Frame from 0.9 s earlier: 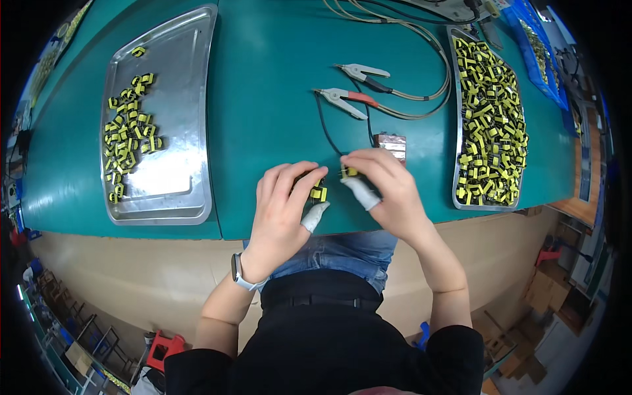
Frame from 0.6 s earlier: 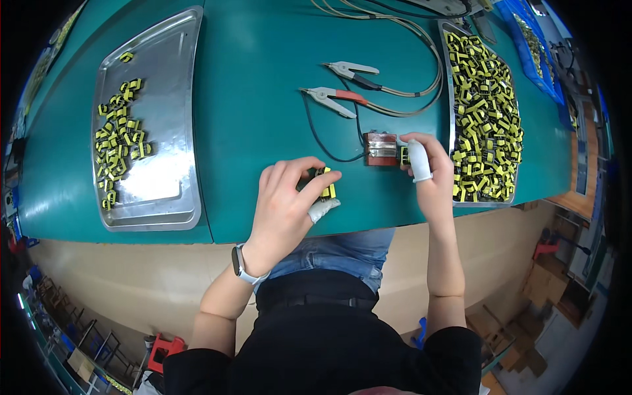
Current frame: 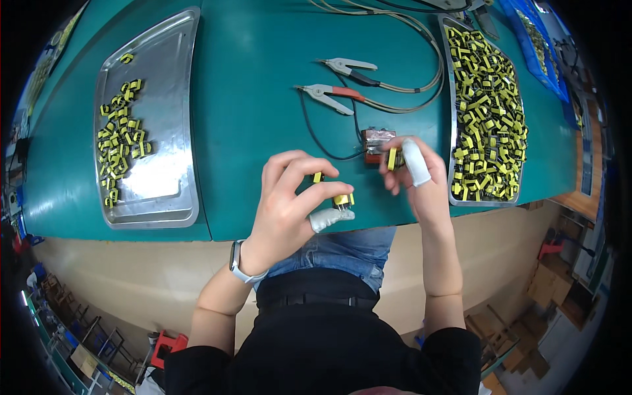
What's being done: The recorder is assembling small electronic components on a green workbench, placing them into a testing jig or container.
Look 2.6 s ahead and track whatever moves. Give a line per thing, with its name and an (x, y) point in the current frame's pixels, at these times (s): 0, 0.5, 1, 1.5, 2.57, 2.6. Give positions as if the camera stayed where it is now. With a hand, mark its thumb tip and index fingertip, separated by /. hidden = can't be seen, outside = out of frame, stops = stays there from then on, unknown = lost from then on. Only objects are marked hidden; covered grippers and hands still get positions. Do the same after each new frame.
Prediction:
small yellow and black transformer: (394, 158) (413, 164) (420, 164) (405, 179) hidden hidden
small yellow and black transformer: (343, 199) (394, 154) (404, 151) (394, 170) hidden hidden
small yellow and black transformer: (318, 178) (321, 176) (326, 178) (373, 169) (362, 194) (365, 192)
left hand: (339, 213)/(344, 190) (325, 195)/(330, 161) (327, 190)/(326, 170) (327, 206)/(314, 173) (321, 208)/(344, 186) (319, 206)/(340, 185)
right hand: (404, 144)/(384, 151) (390, 163)/(391, 143) (401, 155)/(400, 140) (369, 181)/(376, 161) (340, 205)/(335, 184) (341, 205)/(337, 184)

